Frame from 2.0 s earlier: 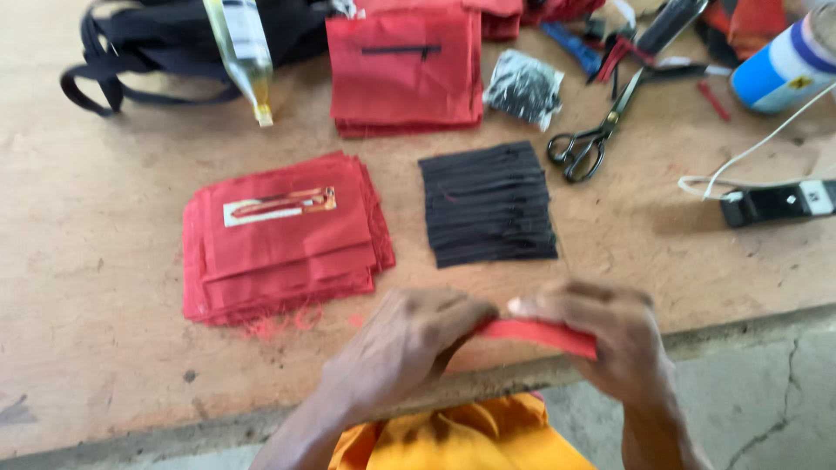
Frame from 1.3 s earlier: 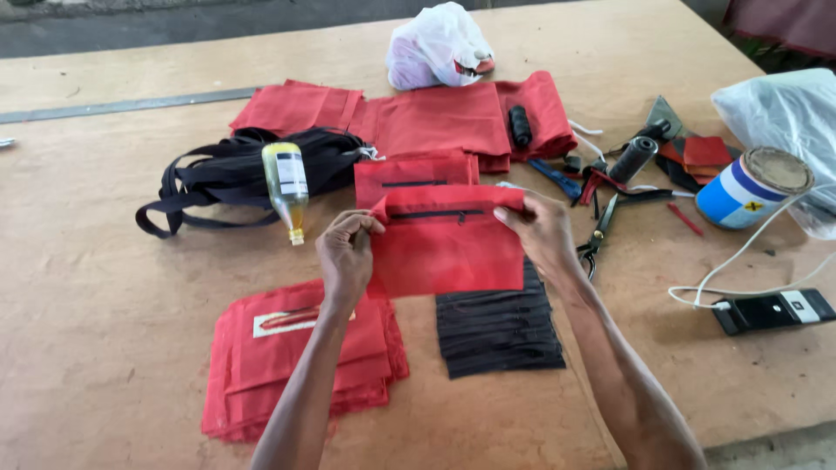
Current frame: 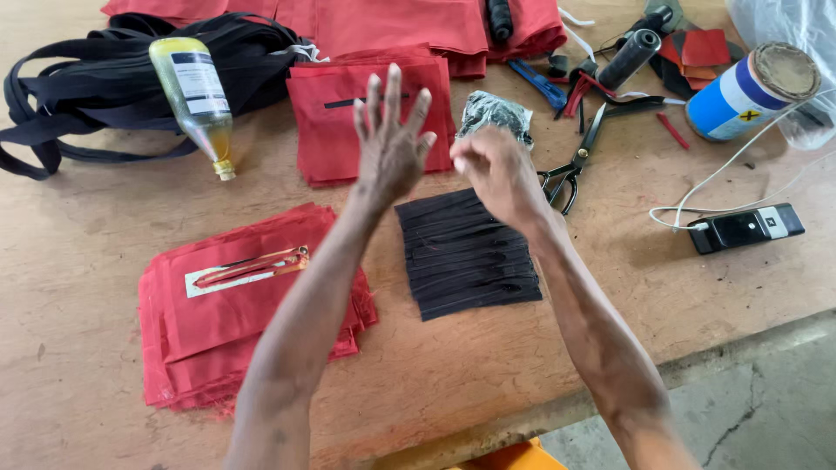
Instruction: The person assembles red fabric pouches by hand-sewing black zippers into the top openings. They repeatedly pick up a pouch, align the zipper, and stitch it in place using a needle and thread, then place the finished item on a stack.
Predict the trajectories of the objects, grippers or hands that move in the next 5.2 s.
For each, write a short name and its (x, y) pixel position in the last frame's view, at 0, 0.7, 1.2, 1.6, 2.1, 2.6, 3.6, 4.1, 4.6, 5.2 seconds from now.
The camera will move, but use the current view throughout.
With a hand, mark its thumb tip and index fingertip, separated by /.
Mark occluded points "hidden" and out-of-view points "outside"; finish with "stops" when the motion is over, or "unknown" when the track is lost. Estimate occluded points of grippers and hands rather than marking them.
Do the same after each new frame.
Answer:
black zipper: hidden (470, 226) (517, 226) (473, 317) (404, 373) (407, 379) (411, 387) (421, 383) (413, 384) (407, 405)
left hand: (433, 140)/(427, 96) (463, 243)/(467, 217) (462, 258)/(460, 246) (464, 363)/(473, 315) (430, 399)/(416, 379) (410, 390)/(416, 377) (410, 397)/(409, 382) (395, 404)/(393, 389) (367, 383)/(365, 374) (311, 349)/(312, 336)
right hand: (458, 165)/(457, 159) (487, 236)/(488, 224) (575, 247)/(574, 240) (492, 337)/(490, 325) (443, 373)/(438, 357) (447, 374)/(448, 362) (454, 372)/(460, 354) (457, 370)/(459, 356) (453, 360)/(453, 351) (369, 325)/(362, 305)

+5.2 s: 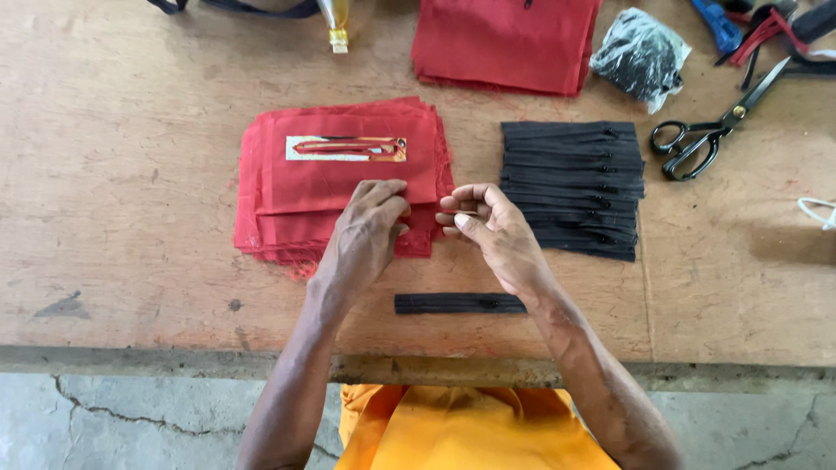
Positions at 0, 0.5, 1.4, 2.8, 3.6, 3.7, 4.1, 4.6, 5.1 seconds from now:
red slotted fabric panel: (345, 164) (347, 175) (320, 165) (356, 271) (479, 351) (476, 350) (473, 350) stops
left hand: (398, 224)/(403, 210) (412, 204)/(401, 190) (375, 179)/(368, 170) (337, 276)/(327, 267) (404, 329)/(385, 324) (399, 330)/(383, 331) (407, 331)/(402, 325) (402, 338)/(375, 332) (400, 336)/(376, 333)
right hand: (457, 216)/(453, 196) (432, 209)/(447, 183) (409, 179)/(404, 152) (430, 271)/(411, 158) (547, 329)/(546, 318) (541, 328)/(542, 318) (534, 329)/(536, 318) stops

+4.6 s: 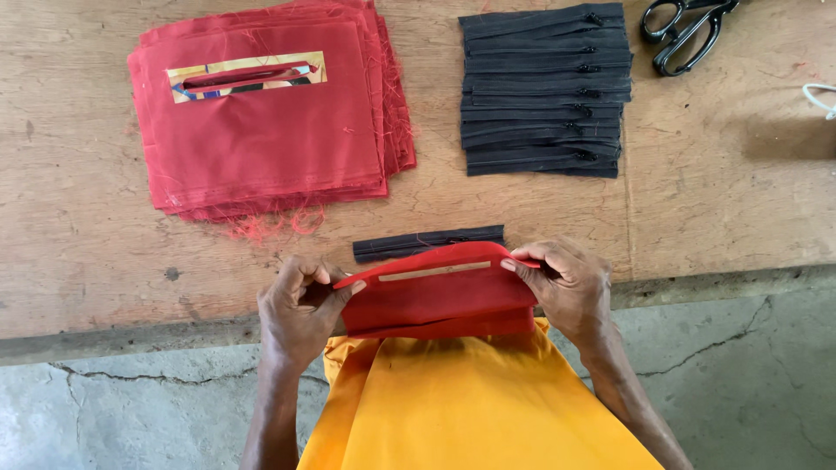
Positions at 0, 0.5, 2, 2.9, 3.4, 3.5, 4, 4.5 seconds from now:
red slotted fabric panel: (440, 291) (435, 293) (436, 288) (437, 284) (436, 281) (437, 281) (436, 274) (434, 273)
left hand: (357, 285)/(321, 283) (354, 282)/(323, 284) (355, 276)/(322, 268) (355, 273)/(323, 267) (366, 268)/(355, 262) (366, 270)/(368, 258) (368, 265)/(367, 246) (366, 263)/(365, 247)
right hand: (507, 264)/(516, 253) (506, 266)/(516, 256) (510, 255)/(519, 245) (507, 251)/(522, 239) (502, 252)/(525, 233) (501, 252)/(525, 233) (518, 244)/(541, 227) (453, 257)/(450, 247)

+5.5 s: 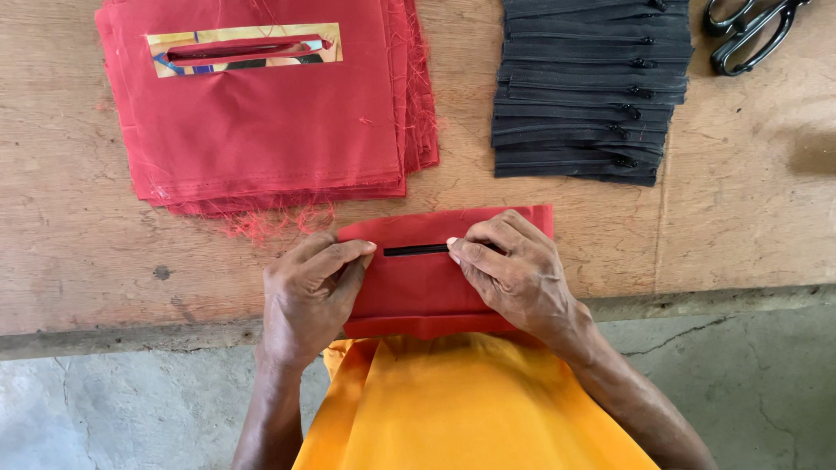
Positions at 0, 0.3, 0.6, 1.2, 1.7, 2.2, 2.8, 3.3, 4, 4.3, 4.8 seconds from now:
black zipper: (441, 248) (438, 249) (423, 249) (425, 247) (424, 247) (438, 244) (437, 245) (487, 241) (552, 315) (600, 371) outside
red slotted fabric panel: (438, 273) (435, 274) (431, 274) (429, 276) (429, 276) (440, 275) (443, 274) (506, 274) (554, 384) (591, 450) outside
left hand: (368, 253)/(367, 242) (371, 258)/(366, 240) (369, 258)/(365, 241) (365, 257)/(363, 240) (366, 256)/(368, 240) (376, 256)/(419, 246) (372, 256)/(369, 252) (453, 248)/(465, 221) (515, 305)/(535, 277) (562, 322)/(551, 311) (539, 407)/(519, 394)
right hand: (453, 255)/(452, 246) (450, 256)/(446, 246) (439, 257)/(430, 245) (438, 255)/(432, 246) (438, 255)/(429, 244) (477, 255)/(468, 231) (525, 250)/(524, 238) (590, 287)/(662, 169) (556, 245)/(561, 227) (606, 285)/(626, 274) (767, 377)/(832, 364)

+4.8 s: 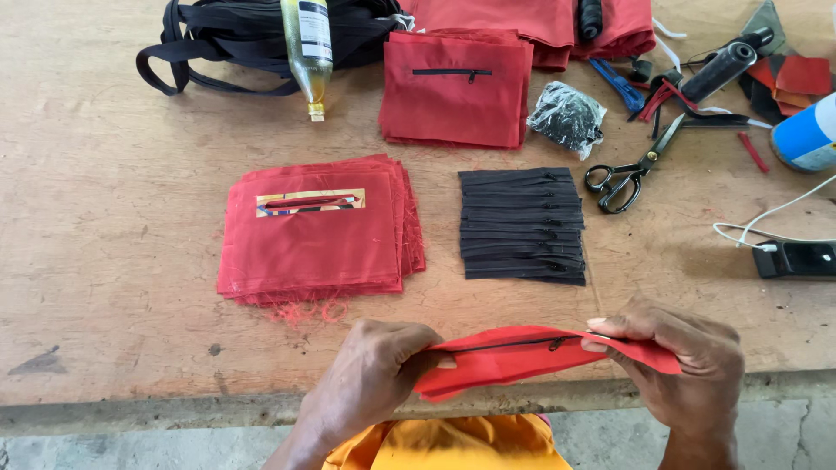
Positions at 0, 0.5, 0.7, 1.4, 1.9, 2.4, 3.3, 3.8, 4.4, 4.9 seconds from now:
black zipper: (503, 345) (542, 353) (530, 349) (486, 140) (460, 87) (448, 92) stops
red slotted fabric panel: (509, 360) (521, 368) (529, 370) (478, 169) (461, 109) (445, 132) stops
black zipper: hidden hidden hidden hidden hidden hidden (569, 226) (502, 260) (483, 334) (439, 323)
left hand: (450, 360)/(439, 356) (502, 373)/(521, 342) (485, 364)/(495, 346) (391, 147)/(403, 147) (432, 109)/(411, 75) (472, 133)/(464, 86) (524, 196)/(533, 177) (529, 277)/(523, 248) (489, 356)/(514, 336) (455, 318)/(470, 306)
right hand: (588, 345)/(601, 320) (550, 361)/(545, 337) (587, 355)/(583, 333) (551, 160)/(556, 151) (502, 93)/(513, 77) (525, 132)/(529, 112) (611, 225)/(612, 204) (525, 260)/(521, 244) (527, 324)/(514, 310) (485, 310)/(489, 302)

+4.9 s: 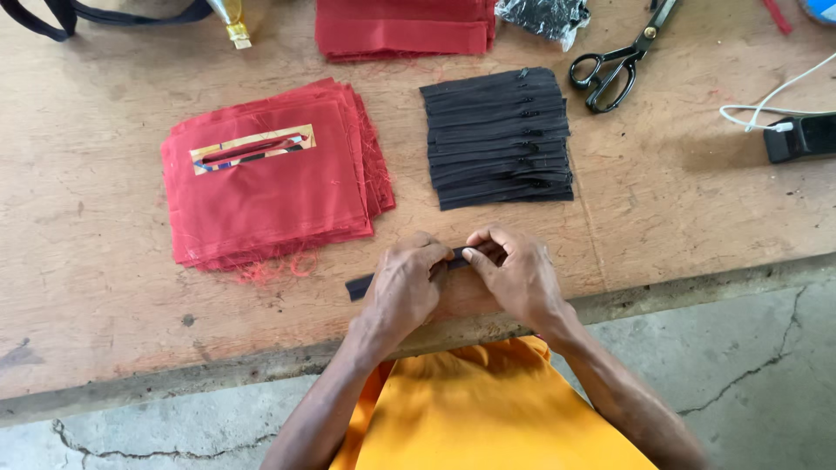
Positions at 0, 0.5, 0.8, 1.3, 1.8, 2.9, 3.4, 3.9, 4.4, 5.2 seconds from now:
black zipper: (425, 268) (432, 267) (436, 266) (445, 261) (438, 288) stops
red slotted fabric panel: (264, 179) (264, 179) (264, 179) (264, 179) (264, 179) (264, 179) (245, 201) (244, 206) (213, 191) (131, 310)
left hand: (433, 268)/(448, 253) (438, 264)/(438, 252) (433, 265)/(432, 254) (420, 266)/(421, 252) (363, 217)/(349, 190) (339, 179)/(288, 140) (313, 164)/(296, 151) (292, 155)/(286, 161) (137, 199)/(127, 192) outside
right hand: (468, 254)/(473, 244) (470, 253)/(474, 242) (475, 252)/(476, 245) (480, 251)/(476, 245) (434, 219)/(422, 205) (329, 157)/(333, 148) (316, 156)/(320, 147) (312, 179)/(307, 171) (299, 181)/(290, 146) (262, 215)/(234, 143)

